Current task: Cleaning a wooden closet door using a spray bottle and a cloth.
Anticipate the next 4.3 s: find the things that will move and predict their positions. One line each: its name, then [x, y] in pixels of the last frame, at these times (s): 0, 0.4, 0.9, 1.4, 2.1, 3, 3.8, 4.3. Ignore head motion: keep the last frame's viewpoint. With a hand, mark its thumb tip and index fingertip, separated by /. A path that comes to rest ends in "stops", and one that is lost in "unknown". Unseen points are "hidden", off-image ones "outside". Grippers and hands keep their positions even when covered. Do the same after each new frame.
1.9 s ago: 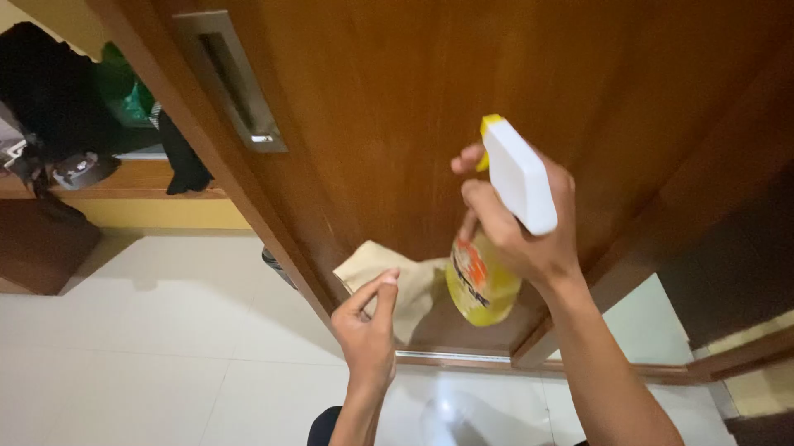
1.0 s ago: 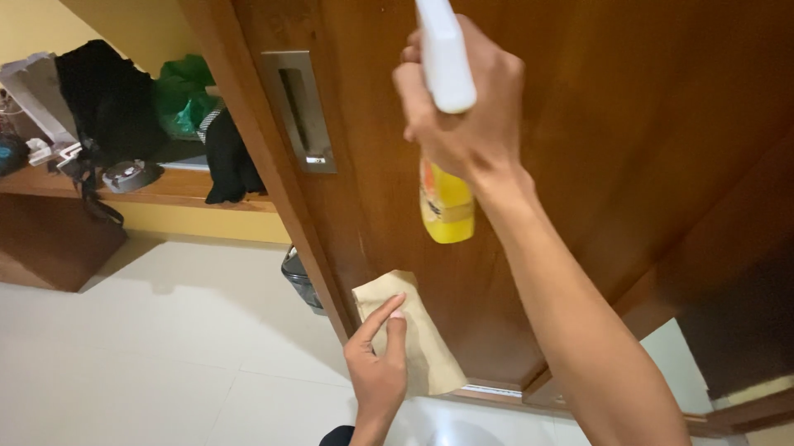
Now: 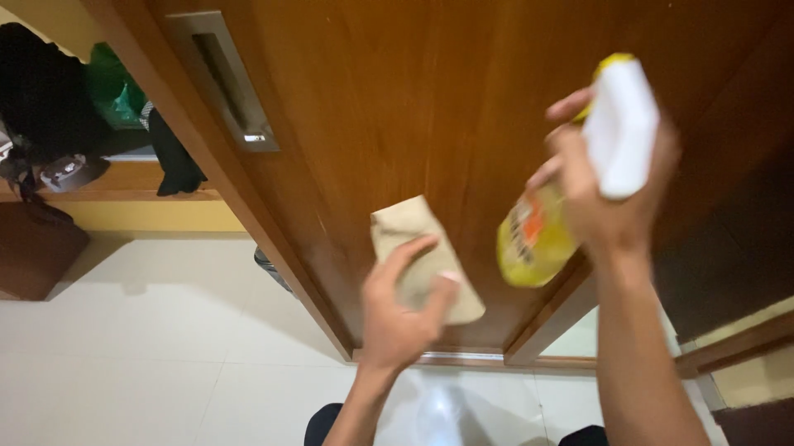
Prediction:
yellow spray bottle with white head: [571, 192] [477, 268] [410, 321] [384, 300] [424, 272] [462, 278] [486, 291] [447, 299]
beige cloth: [424, 258] [446, 232] [482, 334] [480, 321] [470, 257] [531, 271] [536, 245] [731, 40]
left hand: [447, 286]/[437, 243] [495, 319]/[493, 293] [408, 354]/[434, 320] [388, 329]/[404, 297] [443, 297]/[442, 260] [480, 306]/[486, 277] [505, 318]/[507, 291] [461, 254]/[460, 259]
right hand: [570, 136]/[577, 85] [423, 257]/[461, 218] [479, 323]/[454, 297] [517, 267]/[491, 266] [488, 275]/[466, 253] [631, 265]/[556, 238] [523, 266]/[512, 260] [667, 40]/[663, 24]

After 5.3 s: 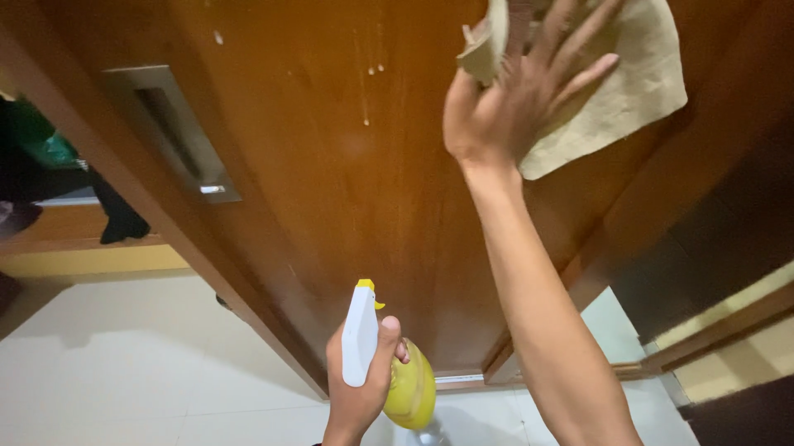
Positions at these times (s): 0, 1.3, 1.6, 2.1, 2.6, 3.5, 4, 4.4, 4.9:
yellow spray bottle with white head: [388, 362] [354, 385] [366, 383] [401, 369] [417, 359] [386, 362] [384, 365] [371, 368] [352, 373]
beige cloth: [602, 72] [275, 67] [460, 50] [673, 70] [697, 80] [675, 77] [520, 47] [581, 87] [545, 52]
left hand: [392, 323]/[393, 313] [359, 342]/[358, 331] [372, 341]/[370, 325] [411, 324]/[411, 316] [425, 319]/[424, 313] [393, 321]/[391, 303] [390, 325]/[391, 315] [381, 327]/[381, 337] [364, 332]/[367, 326]
right hand: [472, 44]/outside [248, 71]/[188, 48] [402, 76]/[372, 22] [608, 63]/[682, 8] [612, 43]/[713, 7] [593, 80]/[643, 18] [393, 66]/outside [497, 109]/[518, 55] [397, 58]/outside

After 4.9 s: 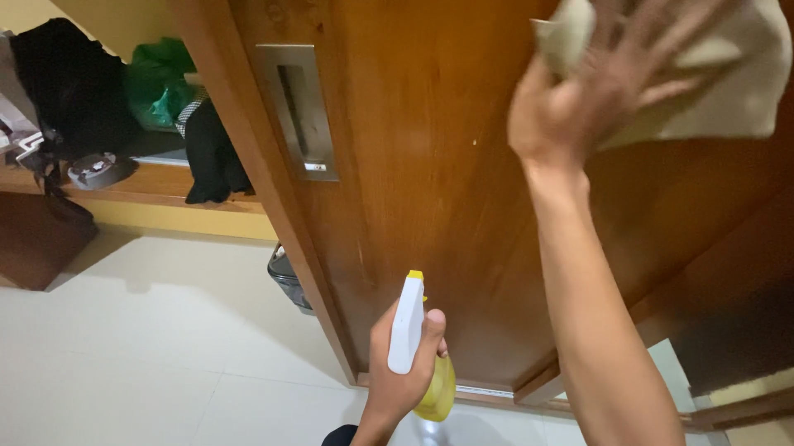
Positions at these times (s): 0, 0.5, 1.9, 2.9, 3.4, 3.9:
yellow spray bottle with white head: [422, 353] [390, 326] [350, 336] [332, 345] [341, 349] [337, 353]
beige cloth: [676, 68] [538, 161] [522, 64] [378, 138] [330, 162] [349, 222]
left hand: [439, 316]/[438, 311] [411, 287]/[411, 286] [386, 311]/[380, 280] [368, 321]/[361, 292] [376, 322]/[370, 296] [370, 328]/[363, 302]
right hand: [514, 59]/outside [465, 189]/[463, 146] [407, 34]/outside unknown

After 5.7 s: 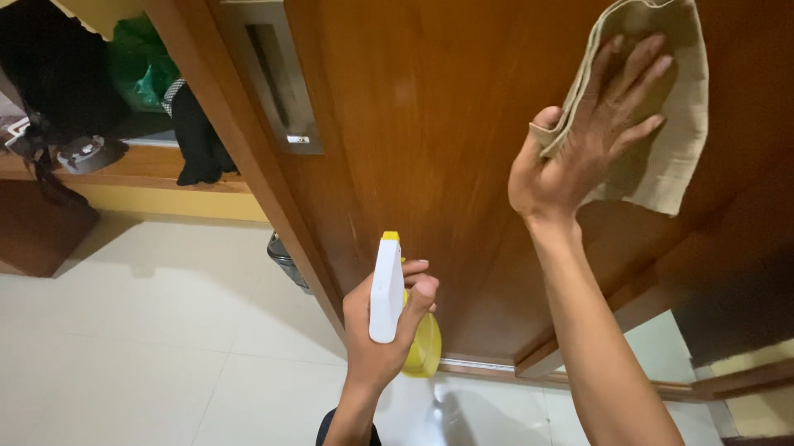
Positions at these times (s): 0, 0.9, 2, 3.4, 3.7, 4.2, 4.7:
yellow spray bottle with white head: [403, 316] [388, 313] [473, 277] [448, 295] [444, 298] [442, 298] [467, 297]
beige cloth: [635, 111] [544, 141] [716, 154] [743, 148] [681, 136] [594, 198] [643, 182]
left hand: [432, 285]/[427, 267] [416, 284]/[413, 270] [515, 247]/[505, 227] [476, 258]/[477, 251] [472, 263]/[472, 256] [469, 264]/[468, 258] [491, 264]/[492, 258]
right hand: [555, 102]/[609, 44] [469, 158]/[480, 113] [610, 140]/[651, 96] [657, 124]/[738, 77] [579, 109]/[651, 61] [514, 201]/[528, 167] [626, 195]/[681, 156]

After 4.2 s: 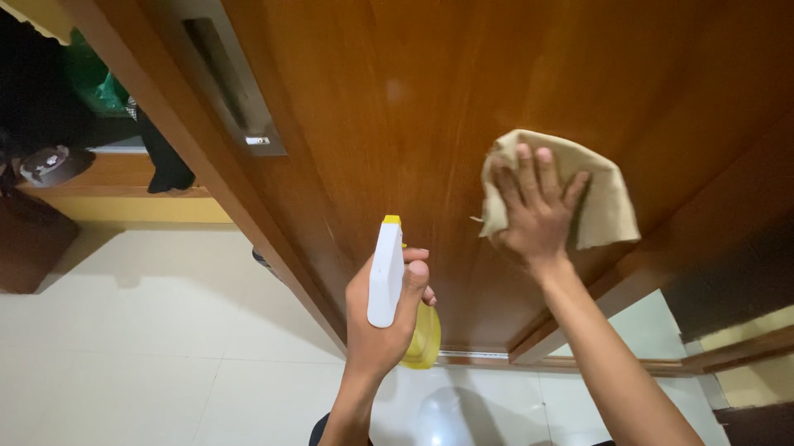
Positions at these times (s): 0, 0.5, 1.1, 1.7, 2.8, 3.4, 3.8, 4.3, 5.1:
yellow spray bottle with white head: [402, 305] [427, 302] [429, 299] [426, 303] [394, 312] [330, 336] [317, 341] [372, 324] [390, 320]
beige cloth: [561, 190] [604, 172] [680, 117] [652, 140] [604, 136] [320, 180] [347, 196] [523, 177] [564, 174]
left hand: [425, 269]/[428, 262] [448, 267]/[452, 260] [451, 265]/[454, 258] [446, 268]/[451, 263] [415, 277]/[422, 271] [343, 301]/[352, 289] [327, 301]/[338, 294] [388, 287]/[396, 281] [409, 286]/[414, 279]
right hand: [485, 198]/[494, 163] [590, 185]/[637, 143] [642, 171]/[735, 114] [601, 155]/[631, 124] [533, 153]/[601, 118] [315, 195]/[295, 166] [339, 207]/[323, 179] [496, 190]/[496, 160] [488, 185]/[529, 153]

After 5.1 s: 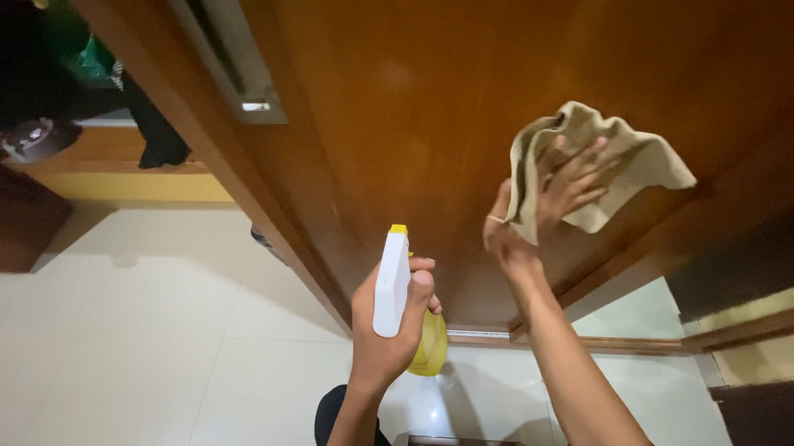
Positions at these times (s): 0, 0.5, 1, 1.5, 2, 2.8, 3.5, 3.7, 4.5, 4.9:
yellow spray bottle with white head: [407, 312] [355, 320] [325, 324] [360, 316] [416, 301] [481, 295] [495, 289] [497, 289] [414, 305] [361, 319]
beige cloth: [589, 164] [381, 165] [328, 188] [422, 194] [525, 188] [658, 177] [681, 166] [686, 164] [475, 107] [333, 121]
left hand: [428, 278]/[432, 270] [371, 285]/[376, 274] [337, 286]/[344, 273] [376, 277]/[382, 268] [438, 265]/[441, 257] [509, 259]/[505, 253] [526, 255]/[523, 248] [529, 255]/[525, 247] [436, 268]/[441, 257] [378, 280]/[388, 268]
right hand: [505, 172]/[554, 140] [348, 189]/[344, 153] [332, 220]/[328, 205] [408, 210]/[396, 177] [501, 196]/[504, 165] [598, 190]/[650, 159] [584, 174]/[661, 137] [580, 170]/[657, 130] [405, 157]/[446, 91] [324, 149]/[302, 101]

